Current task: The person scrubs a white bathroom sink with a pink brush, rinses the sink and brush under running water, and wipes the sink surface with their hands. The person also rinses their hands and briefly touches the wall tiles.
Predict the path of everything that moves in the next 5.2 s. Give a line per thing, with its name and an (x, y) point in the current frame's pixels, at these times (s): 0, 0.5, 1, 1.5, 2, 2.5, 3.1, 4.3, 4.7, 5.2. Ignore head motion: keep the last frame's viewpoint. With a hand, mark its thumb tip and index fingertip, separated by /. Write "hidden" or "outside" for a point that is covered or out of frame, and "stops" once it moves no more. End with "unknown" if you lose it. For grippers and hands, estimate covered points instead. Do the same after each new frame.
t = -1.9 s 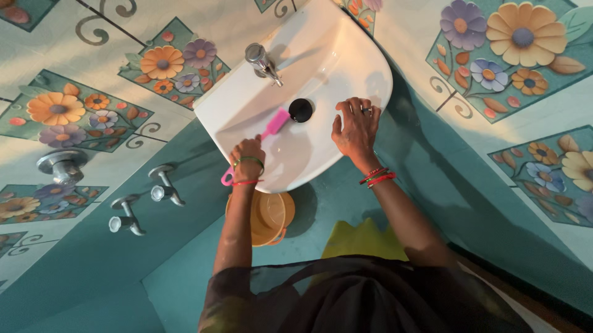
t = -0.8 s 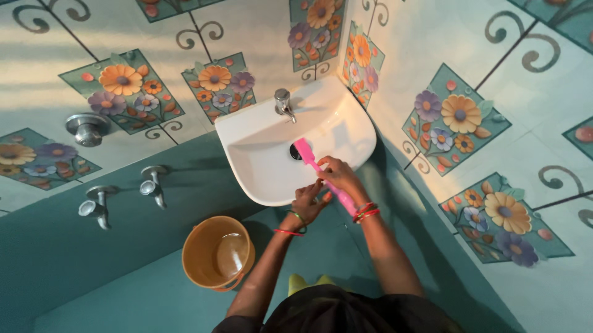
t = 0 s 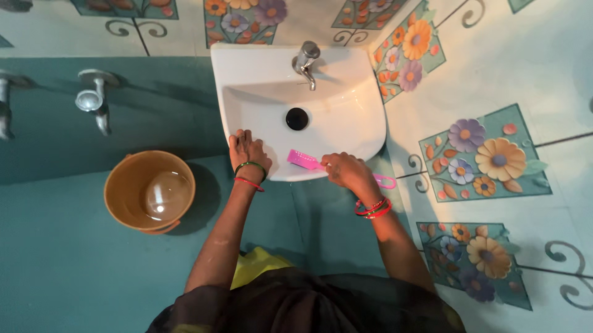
pink scrub brush: (337, 170) (360, 134) (360, 126) (376, 115) (341, 107) (333, 111) (396, 98) (386, 200) (359, 212) (341, 208)
left hand: (264, 157)/(258, 152) (262, 158)/(256, 152) (263, 157)/(258, 152) (264, 156)/(259, 153) (266, 153)/(260, 152) (265, 151)/(259, 152) (263, 153)/(257, 154) (264, 155)/(256, 151) (266, 154)/(257, 152) (280, 165)/(277, 156)
right hand: (331, 170)/(326, 166) (352, 129)/(351, 129) (351, 119)/(350, 119) (364, 111)/(362, 108) (331, 108)/(327, 105) (324, 112)/(318, 107) (383, 94)/(385, 98) (377, 187)/(377, 183) (354, 204)/(354, 200) (343, 209)/(339, 204)

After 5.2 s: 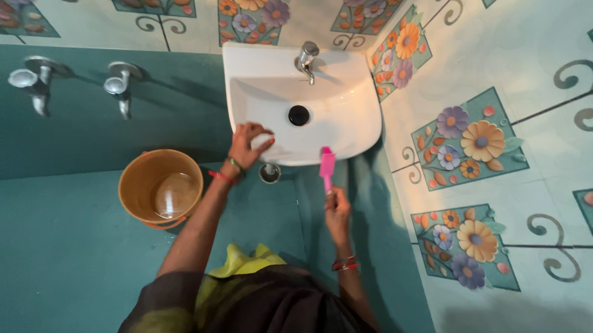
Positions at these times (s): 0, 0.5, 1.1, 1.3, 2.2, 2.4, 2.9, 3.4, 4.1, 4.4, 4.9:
pink scrub brush: (330, 191) (281, 194) (246, 183) (227, 176) (199, 162) (194, 141) (199, 152) (191, 100) (203, 117) (215, 158) (254, 196)
left hand: (273, 142)/(271, 135) (263, 216)/(270, 223) (240, 222)/(240, 215) (224, 210)/(219, 198) (194, 181)/(189, 164) (190, 160)/(186, 143) (190, 173)/(185, 162) (186, 111)/(182, 104) (200, 126)/(198, 122) (212, 167)/(209, 161) (246, 205)/(249, 198)
right hand: (331, 192)/(328, 188) (279, 193)/(279, 188) (242, 183)/(245, 178) (226, 177)/(232, 168) (301, 128)/(308, 122) (302, 131)/(307, 123) (302, 131)/(306, 124) (300, 131)/(304, 124) (299, 128)/(303, 120) (302, 127)/(305, 120) (291, 133)/(301, 125)

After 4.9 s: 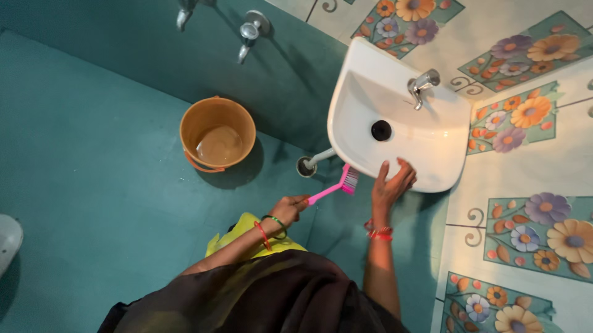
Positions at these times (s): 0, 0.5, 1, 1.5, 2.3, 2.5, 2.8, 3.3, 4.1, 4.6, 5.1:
pink scrub brush: (317, 197) (318, 195) (375, 240) (404, 247) (410, 240) (430, 245) (424, 253) (408, 245) (447, 228) (406, 178) (399, 179)
left hand: (307, 202)/(310, 197) (311, 222)/(315, 211) (311, 214)/(313, 215) (301, 207)/(301, 212) (362, 168)/(370, 161) (392, 167)/(397, 162) (388, 161)/(388, 154) (389, 162)/(387, 155) (389, 161)/(382, 157) stops
right hand: (385, 162)/(398, 159) (315, 189)/(313, 188) (374, 235)/(371, 226) (397, 233)/(391, 241) (404, 225)/(400, 236) (430, 234)/(426, 241) (423, 239)/(417, 242) (411, 232)/(402, 234) (449, 220)/(447, 227) (407, 170)/(408, 170) (396, 174)/(400, 165)

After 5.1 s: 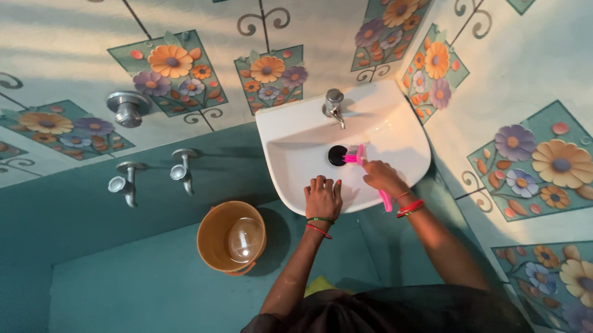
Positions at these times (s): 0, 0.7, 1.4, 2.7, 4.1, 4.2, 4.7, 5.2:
pink scrub brush: (372, 178) (387, 134) (382, 148) (421, 135) (350, 180) (354, 182) (360, 176) (348, 168)
left hand: (339, 183)/(333, 186) (338, 186)/(330, 189) (337, 185)/(330, 189) (337, 185)/(330, 189) (341, 102)/(328, 91) (341, 102)/(329, 91) (332, 112)/(319, 100) (328, 141)/(326, 138)
right hand: (366, 176)/(364, 166) (378, 122)/(379, 122) (374, 139)/(377, 136) (408, 135)/(405, 135) (351, 171)/(344, 170) (354, 172)/(346, 171) (358, 168)/(351, 166) (349, 159)/(344, 159)

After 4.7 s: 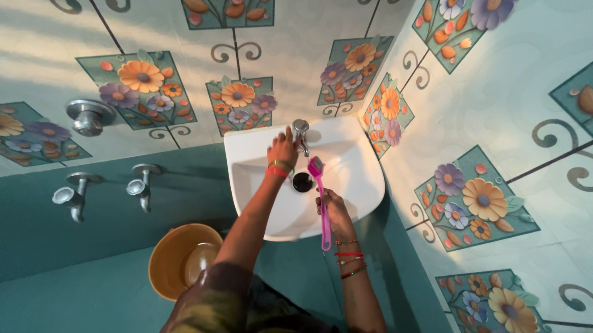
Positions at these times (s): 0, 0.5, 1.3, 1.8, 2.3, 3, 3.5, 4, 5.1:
pink scrub brush: (322, 202) (312, 194) (331, 203) (326, 177) (286, 165) (311, 176) (311, 173) (282, 168) (370, 95)
left hand: (300, 140)/(288, 127) (295, 167)/(294, 164) (310, 161)/(312, 158) (282, 164)/(281, 158) (256, 158)/(255, 147) (272, 164)/(275, 171) (272, 155)/(272, 168) (240, 152)/(241, 160) (287, 207)/(284, 204)
right hand: (321, 194)/(315, 192) (314, 184)/(309, 185) (328, 211)/(332, 192) (341, 183)/(348, 180) (302, 172)/(304, 164) (344, 176)/(346, 172) (337, 173)/(337, 173) (313, 170)/(310, 167) (377, 87)/(373, 82)

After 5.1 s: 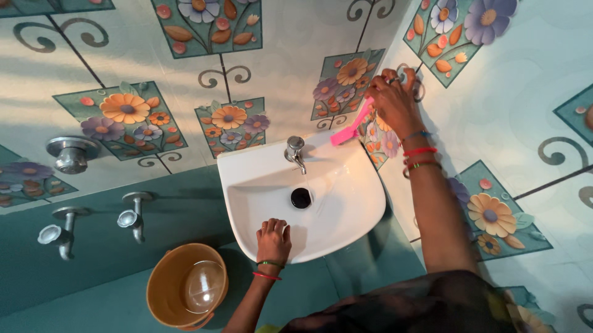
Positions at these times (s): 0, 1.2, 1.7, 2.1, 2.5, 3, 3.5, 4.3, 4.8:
pink scrub brush: (365, 111) (362, 99) stops
right hand: (373, 104)/(368, 99) (333, 160)/(331, 160) (313, 176)/(312, 177) (349, 149)/(349, 150) (313, 173)/(313, 171) (306, 153)/(305, 144) (340, 159)/(348, 155) (313, 181)/(312, 182) (288, 152)/(286, 143)

